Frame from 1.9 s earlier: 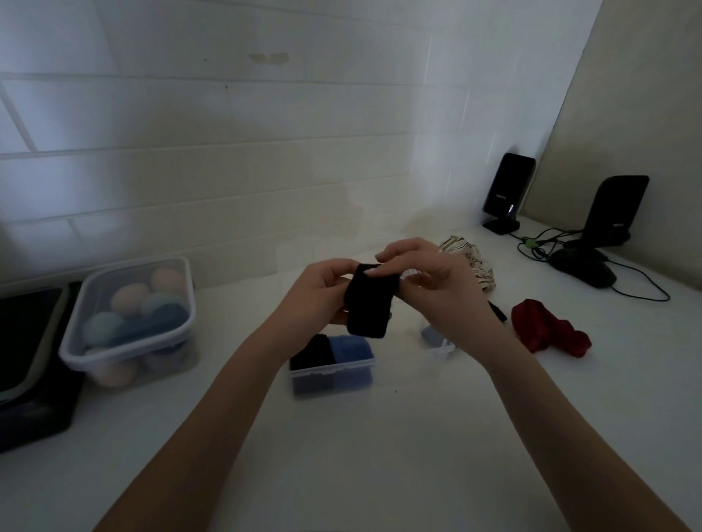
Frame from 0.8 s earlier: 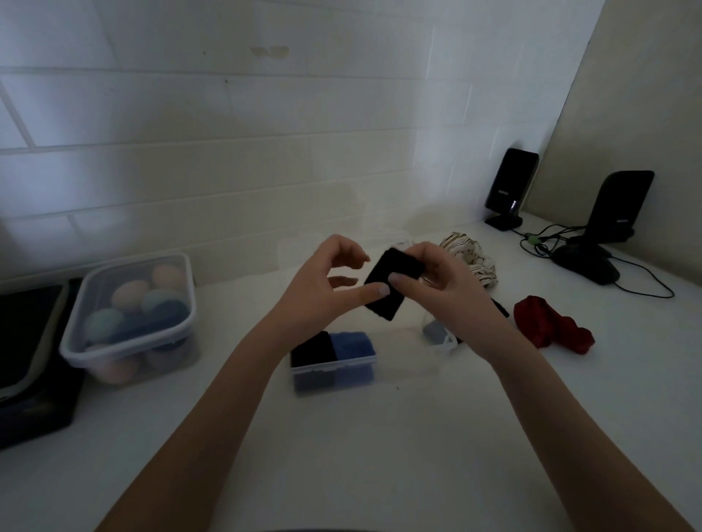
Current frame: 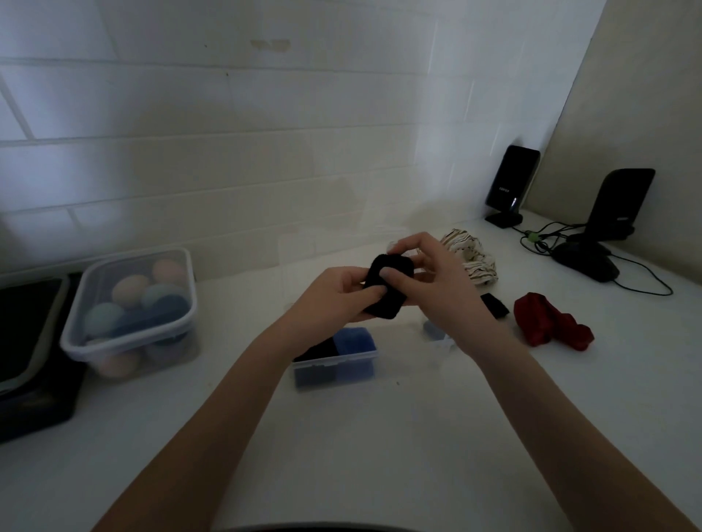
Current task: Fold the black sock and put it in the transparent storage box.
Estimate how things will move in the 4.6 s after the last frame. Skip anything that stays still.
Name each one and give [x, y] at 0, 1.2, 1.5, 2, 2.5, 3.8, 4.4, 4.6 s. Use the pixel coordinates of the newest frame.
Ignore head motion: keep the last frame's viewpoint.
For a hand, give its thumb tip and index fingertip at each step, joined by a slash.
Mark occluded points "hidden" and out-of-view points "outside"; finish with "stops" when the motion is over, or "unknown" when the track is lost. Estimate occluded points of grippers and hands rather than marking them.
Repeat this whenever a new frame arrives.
black sock: [388, 284] [381, 341] [382, 345] stops
black sock: [493, 307] [493, 307] [493, 307] [468, 318] [466, 287] [390, 273] [381, 276] [372, 287]
left hand: [385, 285]/[396, 278] [360, 355]/[384, 353] [360, 357]/[381, 355] [334, 309]/[362, 326] [342, 282]/[374, 281] [392, 282]/[403, 275] [379, 272]/[377, 269] [367, 268]/[385, 255]
right hand: [383, 270]/[391, 256] [395, 349]/[384, 346] [388, 342]/[372, 329] [481, 339]/[449, 313] [495, 271]/[484, 258] [404, 238]/[396, 243] [390, 274]/[384, 248] [388, 278]/[370, 246]

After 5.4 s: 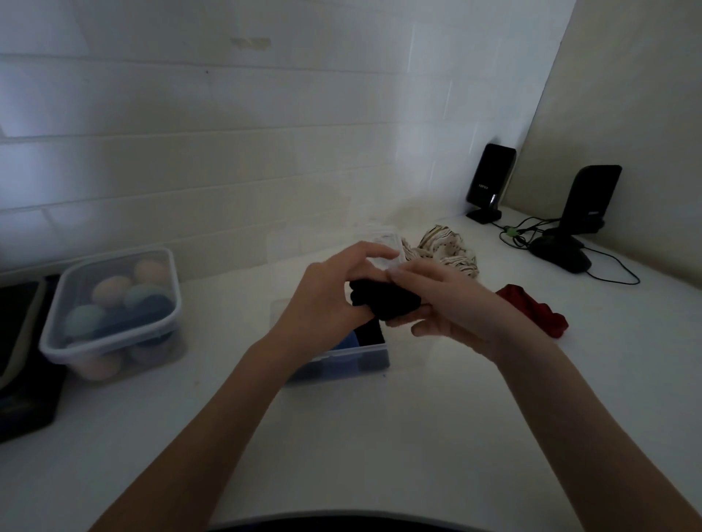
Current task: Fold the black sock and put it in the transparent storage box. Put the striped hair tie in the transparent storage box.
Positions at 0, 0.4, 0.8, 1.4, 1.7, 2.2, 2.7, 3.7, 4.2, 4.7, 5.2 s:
black sock: [385, 298] [394, 304] [414, 309] [405, 315] [403, 318] [400, 327] [403, 334] [406, 335] stops
striped hair tie: [440, 250] [440, 250] [440, 250] [440, 250] [440, 250] [440, 250] [440, 250] [440, 250] [440, 250] [438, 257] [427, 255]
left hand: [386, 305]/[397, 256] [384, 303]/[410, 272] [354, 276]/[369, 253] [371, 306]/[378, 304] [386, 315]/[391, 315] [375, 340]/[380, 342] [379, 342]/[387, 346] [353, 299]/[357, 302] [267, 254]/[270, 244] [266, 261]/[271, 247] [266, 260]/[279, 250]
right hand: [386, 269]/[378, 282] [388, 270]/[371, 279] [412, 288]/[419, 281] [403, 295]/[396, 278] [409, 296]/[392, 293] [391, 305]/[401, 297] [402, 338]/[381, 329] [401, 336]/[385, 322] [410, 254]/[402, 262] [428, 293]/[419, 270] [433, 247]/[440, 261]

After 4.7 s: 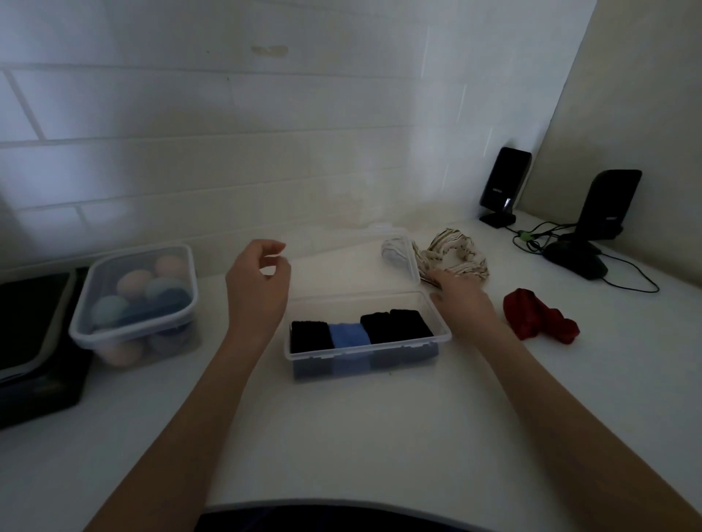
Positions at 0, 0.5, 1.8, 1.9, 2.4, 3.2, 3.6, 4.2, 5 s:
striped hair tie: [444, 258] [431, 256] [371, 282] [372, 301] [395, 310] [355, 302] [337, 336] [336, 337] [341, 344]
left hand: [278, 259]/[283, 246] [279, 258]/[291, 249] [240, 194]/[306, 188] [244, 196]/[296, 212] [360, 304]/[377, 291] [315, 264]/[325, 235] [307, 325]/[331, 291] [310, 334]/[314, 323] [305, 320]/[314, 310]
right hand: [437, 295]/[429, 272] [443, 249]/[449, 263] [404, 233]/[413, 281] [398, 244]/[409, 286] [404, 255]/[397, 225] [384, 270]/[382, 242] [362, 296]/[342, 286] [354, 333]/[344, 323] [353, 329]/[335, 305]

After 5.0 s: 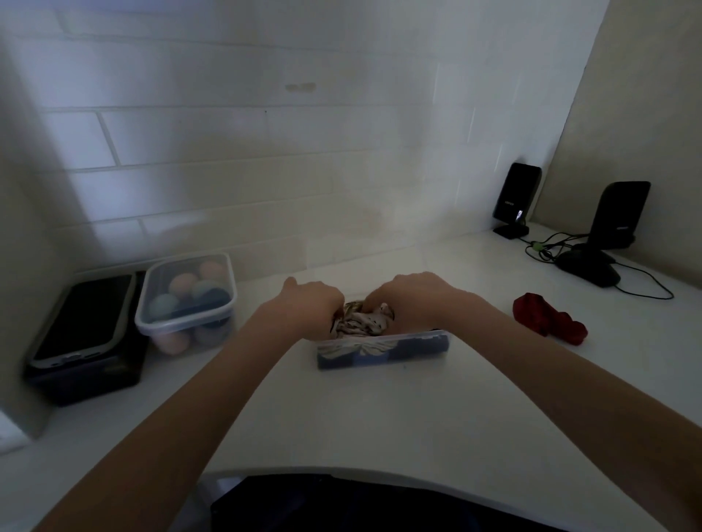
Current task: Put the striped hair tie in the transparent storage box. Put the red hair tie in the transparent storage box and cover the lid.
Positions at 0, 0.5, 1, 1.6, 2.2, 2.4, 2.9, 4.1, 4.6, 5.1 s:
red hair tie: [547, 318] [547, 318] [547, 318] [547, 318] [493, 320] [503, 301] [405, 259] [381, 255] [378, 256] [366, 265]
left hand: [328, 317]/[336, 310] [342, 327]/[357, 313] [336, 337]/[347, 322] [319, 309]/[346, 293] [403, 305]/[417, 295] [415, 297]/[424, 279] [379, 255]/[389, 259] [330, 235]/[346, 247] [358, 248]/[375, 254] [319, 227]/[338, 216]
right hand: [371, 326]/[355, 305] [375, 332]/[357, 312] [384, 344]/[357, 313] [406, 294]/[388, 281] [504, 333]/[479, 309] [506, 299]/[484, 288] [413, 255]/[401, 257] [398, 245]/[390, 239] [392, 245]/[396, 240] [377, 278]/[386, 256]

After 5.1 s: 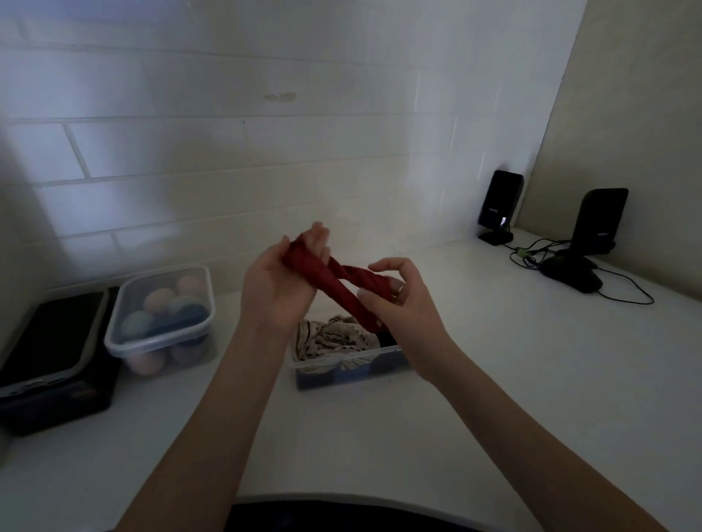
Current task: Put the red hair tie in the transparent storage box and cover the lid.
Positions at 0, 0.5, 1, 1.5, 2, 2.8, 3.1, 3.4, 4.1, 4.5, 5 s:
red hair tie: [342, 283] [369, 286] [386, 301] [398, 321] [397, 326] [396, 326] [396, 328] [395, 324] [390, 325] stops
left hand: [299, 240]/[319, 228] [376, 293]/[384, 269] [381, 313]/[379, 263] [387, 330]/[391, 312] [396, 327]/[385, 320] [393, 334]/[387, 320] [393, 334]/[387, 308] [385, 343]/[388, 313] [306, 289]/[282, 268] [310, 290]/[286, 273] [310, 292]/[288, 272]
right hand: [358, 292]/[368, 269] [376, 283]/[377, 256] [399, 300]/[382, 285] [411, 321]/[394, 309] [404, 329]/[384, 311] [405, 341]/[390, 321] [397, 336]/[379, 313] [409, 338]/[381, 312] [402, 332]/[393, 317] [401, 329]/[403, 350] [397, 328]/[387, 307]

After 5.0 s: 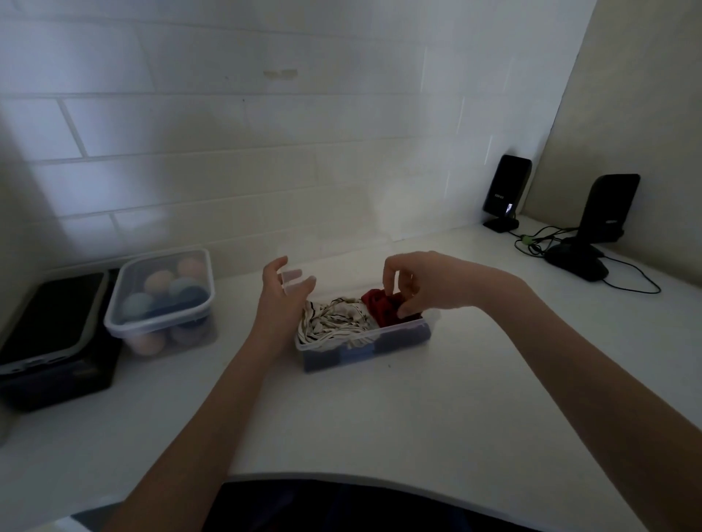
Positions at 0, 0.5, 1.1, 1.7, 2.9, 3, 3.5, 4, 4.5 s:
red hair tie: [389, 308] [386, 309] [386, 309] [386, 309] [386, 309] [386, 309] [386, 309] [371, 307] [378, 306]
transparent storage box with hinged lid: [365, 328] [366, 326] [362, 325] [362, 326] [361, 326] [360, 326] [350, 326] stops
left hand: [310, 276]/[289, 256] [308, 272]/[285, 262] [273, 258]/[313, 289] [317, 313]/[320, 298] [315, 302]/[325, 282] [314, 310]/[321, 273] [276, 269]/[259, 277] [340, 278]/[332, 293] [369, 318]/[368, 312]
right hand: [397, 314]/[388, 292] [392, 283]/[385, 253] [442, 242]/[411, 268] [402, 304]/[398, 276] [397, 327]/[394, 269] [400, 297]/[400, 267] [386, 311]/[387, 288] [388, 320]/[382, 319] [384, 322]/[370, 297]

